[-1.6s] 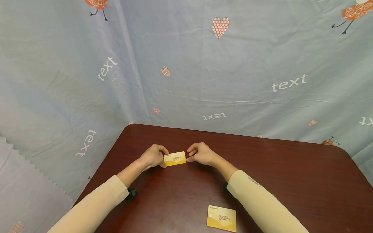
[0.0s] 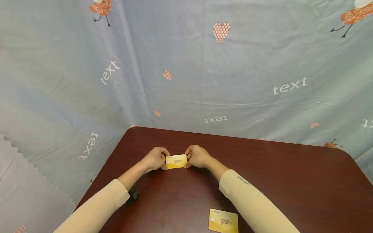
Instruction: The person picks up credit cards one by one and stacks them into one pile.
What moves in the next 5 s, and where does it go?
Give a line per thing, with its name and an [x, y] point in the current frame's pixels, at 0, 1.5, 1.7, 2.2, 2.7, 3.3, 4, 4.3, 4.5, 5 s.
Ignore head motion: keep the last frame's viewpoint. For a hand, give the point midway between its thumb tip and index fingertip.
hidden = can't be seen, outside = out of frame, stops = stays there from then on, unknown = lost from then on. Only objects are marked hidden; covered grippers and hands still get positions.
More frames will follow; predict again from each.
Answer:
yellow credit card: [176, 161] [182, 162] [184, 163] [191, 168] [197, 174] [206, 182] [213, 192] [218, 197] [220, 201] [224, 209]
left hand: [161, 162] [167, 158] [169, 159] [176, 163] [182, 169] [190, 176] [198, 184] [201, 189] [203, 193] [207, 201]
right hand: [177, 161] [183, 157] [185, 159] [191, 164] [198, 170] [207, 177] [215, 187] [219, 192] [221, 196] [225, 203]

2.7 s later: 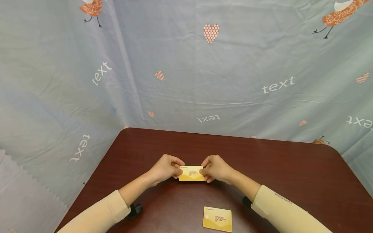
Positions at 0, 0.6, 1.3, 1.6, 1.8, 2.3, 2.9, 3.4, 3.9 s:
yellow credit card: [191, 173] [200, 180] [207, 190] [211, 195] [214, 199] [218, 207] [219, 213] [219, 217] hidden
left hand: [176, 169] [184, 175] [192, 183] [195, 188] [197, 191] [201, 199] [203, 205] [202, 209] unknown
right hand: [192, 169] [200, 176] [209, 185] [212, 190] [214, 194] [218, 201] [220, 208] [219, 211] unknown

